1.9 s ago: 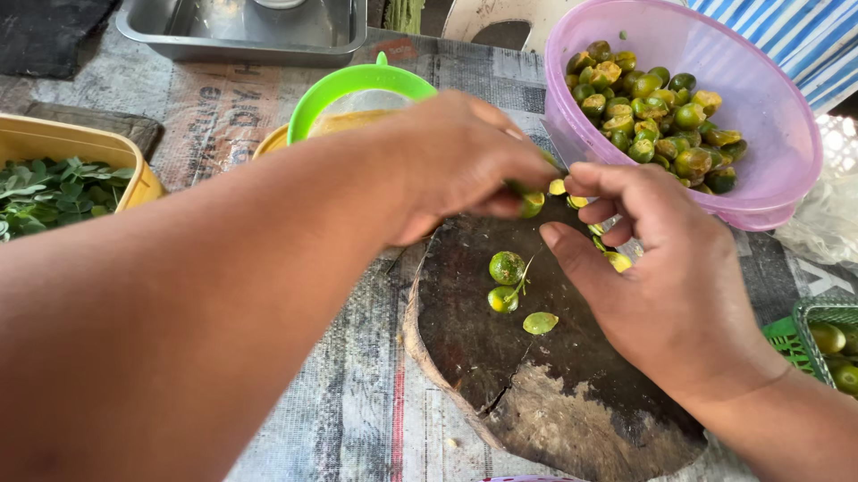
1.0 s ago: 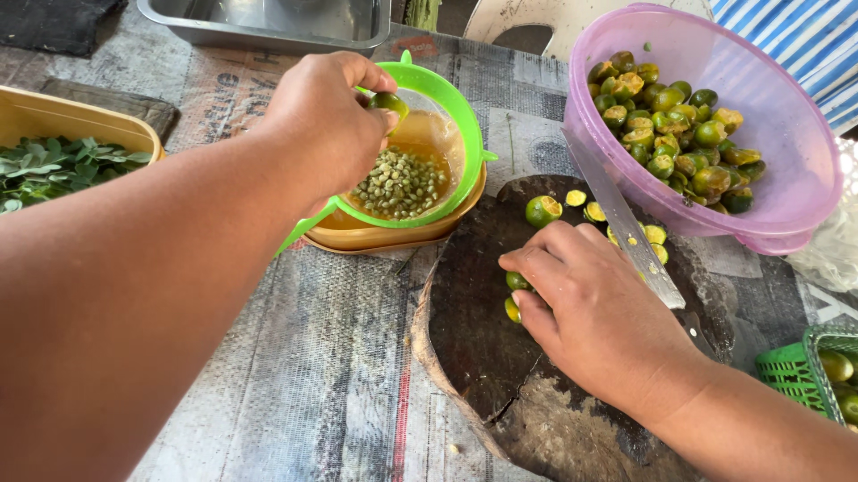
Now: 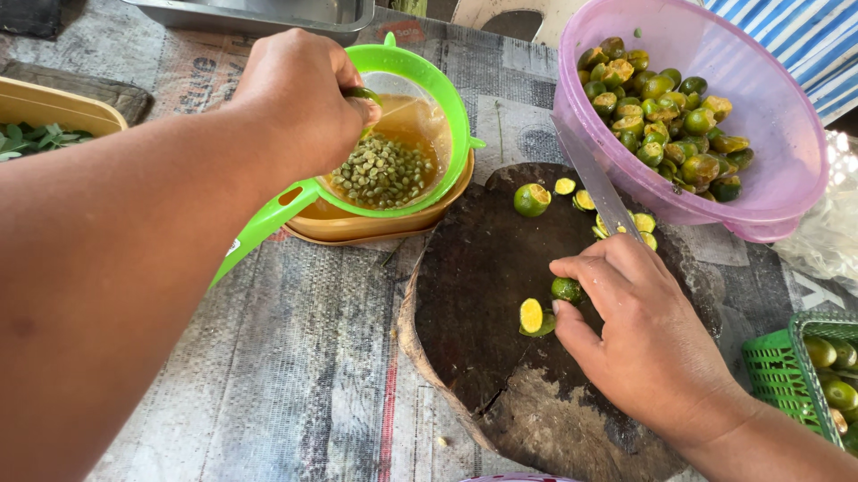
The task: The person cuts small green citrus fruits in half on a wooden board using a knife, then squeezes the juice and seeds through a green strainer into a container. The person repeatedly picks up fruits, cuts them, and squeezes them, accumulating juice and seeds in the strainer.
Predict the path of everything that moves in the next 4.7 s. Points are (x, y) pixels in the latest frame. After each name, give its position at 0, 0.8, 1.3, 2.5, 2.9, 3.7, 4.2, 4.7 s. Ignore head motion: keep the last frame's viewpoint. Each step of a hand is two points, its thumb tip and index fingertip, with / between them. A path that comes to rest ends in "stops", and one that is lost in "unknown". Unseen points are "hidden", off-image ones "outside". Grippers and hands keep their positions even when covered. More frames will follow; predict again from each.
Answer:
yellow-green cut citrus fruit: (362, 99) (369, 117) (379, 117) (376, 111) (383, 102) (382, 107) (387, 115) (376, 125)
dark green citrus fruit: (566, 289) (579, 289) (588, 294) (592, 296) (595, 294) (600, 300) stops
left hand: (375, 114)/(354, 95) (385, 120)/(361, 106) (395, 123)/(384, 112) (393, 116)/(367, 124) (374, 106)/(383, 73) (387, 122)/(377, 97) (390, 119)/(380, 104) (379, 134)/(367, 116)
right hand: (561, 312)/(560, 269) (569, 312)/(573, 274) (577, 317)/(580, 278) (581, 318)/(588, 281) (583, 315)/(589, 278) (588, 320)/(595, 284) stops

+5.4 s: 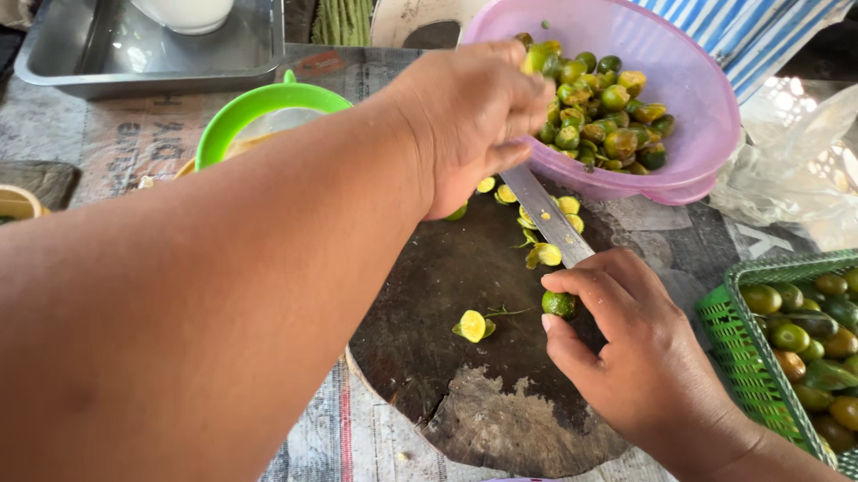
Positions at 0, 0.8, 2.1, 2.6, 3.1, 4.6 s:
dark green citrus fruit: (559, 304) hidden (278, 151) (289, 144) (291, 141) (291, 161)
green citrus fruit with cut top: (454, 209) hidden (466, 246) (495, 281) (500, 276) (508, 271)
left hand: (546, 90)/(542, 65) (460, 235)/(460, 219) (295, 162)/(284, 144) (300, 158)/(284, 154) (310, 151)/(276, 156) (300, 177)/(288, 157)
right hand: (549, 323)/(554, 283) (484, 272)/(490, 215) (463, 269)/(466, 231) (486, 303)/(490, 261) (493, 296)/(496, 258) (502, 293)/(510, 256)

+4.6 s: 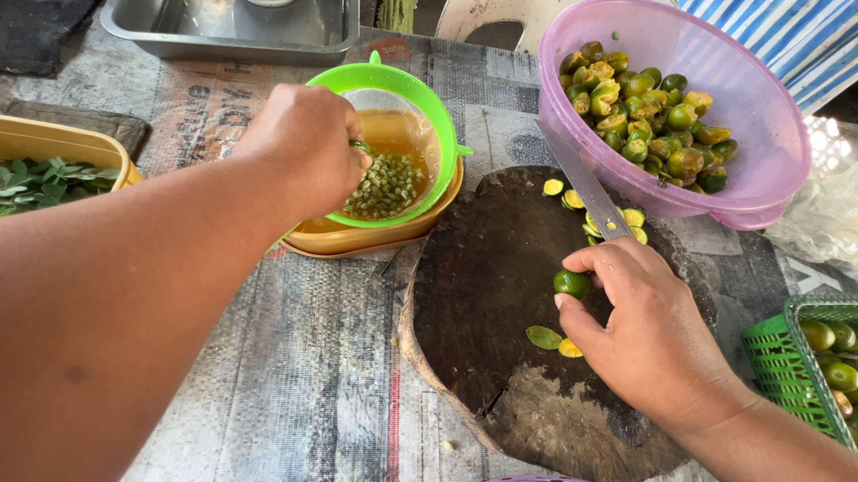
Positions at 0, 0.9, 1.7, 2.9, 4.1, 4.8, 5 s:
dark green citrus fruit: (359, 147) (374, 128) hidden hidden hidden hidden hidden
green citrus fruit with cut top: (572, 283) (576, 282) (628, 257) (341, 124) (362, 128) (365, 112) (367, 113)
left hand: (366, 164)/(355, 143) (389, 149)/(362, 147) (624, 189)/(602, 181) (352, 140)/(341, 125) (367, 134)/(373, 117) (374, 112)/(354, 105) (373, 113)/(354, 108)
right hand: (562, 303)/(575, 268) (565, 298)/(579, 265) (617, 278)/(641, 245) (609, 316)/(619, 286) (609, 325)/(614, 301) (613, 326)/(614, 303) (616, 328)/(612, 304)

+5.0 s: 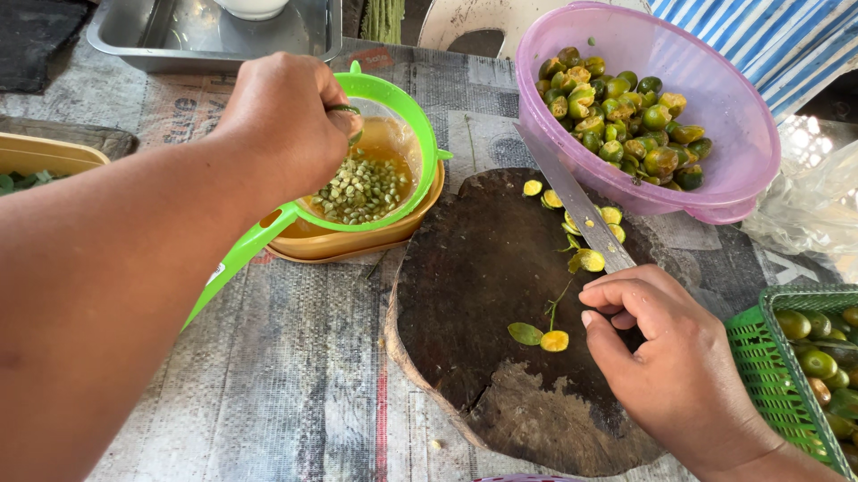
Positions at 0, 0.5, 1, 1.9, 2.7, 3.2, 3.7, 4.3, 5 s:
green citrus fruit with cut top: (347, 122) (349, 135) (356, 132) (356, 135) (480, 233) (509, 266) (500, 263) (493, 263) (525, 280)
knife with dark handle: (598, 232) (598, 232) (598, 232) (598, 232) (614, 254) (697, 288) (710, 329) (689, 324) (700, 358)
pile of citrus end slices: (576, 225) (576, 225) (576, 225) (576, 225) (576, 225) (604, 241) (610, 261) (592, 276) (616, 290)
left hand: (353, 122)/(335, 118) (346, 136)/(339, 128) (354, 145)/(343, 127) (356, 136)/(343, 133) (485, 235)/(461, 232) (496, 263)/(491, 255) (486, 263)/(465, 220) (476, 235)/(477, 196) (552, 368)/(486, 261)
right hand: (593, 321)/(589, 298) (596, 322)/(593, 302) (596, 326)/(594, 308) (602, 322)/(600, 303) (648, 349)/(661, 293) (735, 348)/(739, 301) (727, 388)/(719, 341) (714, 376)/(693, 323) (727, 441)/(715, 386)

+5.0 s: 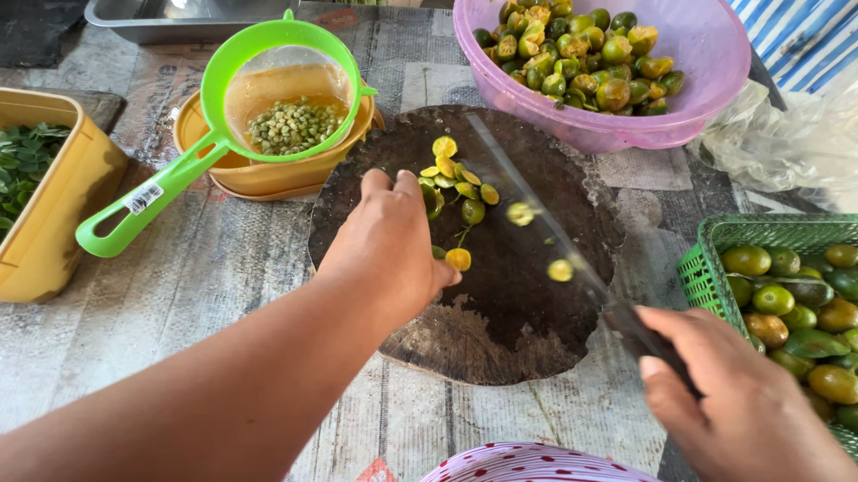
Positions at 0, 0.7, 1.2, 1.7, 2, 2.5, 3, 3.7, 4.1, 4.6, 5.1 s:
knife with dark handle: (576, 261) (598, 219) (564, 212) (548, 240) (534, 266) (519, 256) (532, 232) (687, 113) (686, 114) (599, 197) (583, 232)
pile of citrus end slices: (456, 181) (456, 181) (450, 180) (441, 183) (444, 193) (445, 184) (456, 152) (662, 33) hidden hidden hidden
small bunch of citrus scraps: hidden hidden hidden hidden hidden hidden hidden (492, 181) (492, 181) (482, 170) (474, 228)
left hand: (456, 284)/(400, 186) (509, 312)/(525, 302) (459, 240)/(433, 132) (433, 255)/(388, 150) (446, 244)/(408, 169) (448, 232)/(407, 159) (462, 197)/(418, 150) (603, 64)/(581, 23) (568, 82)/(590, 28) (456, 174)/(479, 142) (469, 247)/(481, 224)
right hand: (647, 365)/(646, 315) (662, 309)/(659, 266) (617, 295)/(622, 265) (614, 298)/(608, 273) (608, 327)/(599, 293) (583, 316)/(574, 279) (593, 284)/(590, 245) (743, 180)/(747, 150) (744, 187)/(756, 162) (672, 261)/(674, 218) (656, 304)/(657, 260)

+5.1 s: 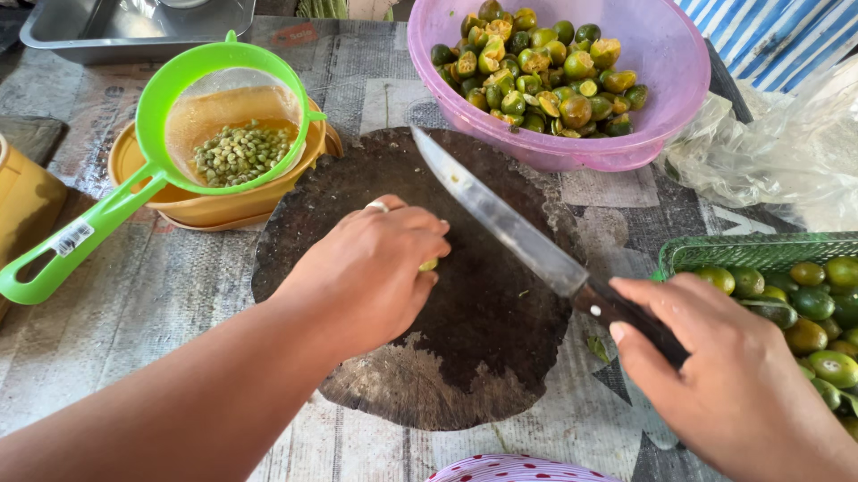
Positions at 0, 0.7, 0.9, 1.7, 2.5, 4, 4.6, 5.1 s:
knife with dark handle: (547, 258) (502, 340) (490, 344) (572, 229) (663, 145) outside outside outside
small bunch of citrus scraps: (428, 264) (368, 292) (363, 286) (488, 125) hidden hidden hidden hidden
left hand: (425, 281)/(438, 256) (374, 323)/(375, 267) (375, 309)/(366, 264) (485, 145)/(467, 125) (512, 85)/(529, 71) (786, 367)/(814, 377) (750, 385)/(759, 375) (754, 405)/(771, 379)
right hand: (621, 335)/(622, 287) (593, 403)/(575, 355) (577, 406)/(562, 359) (659, 306)/(655, 260) (730, 243)/(733, 205) outside outside outside

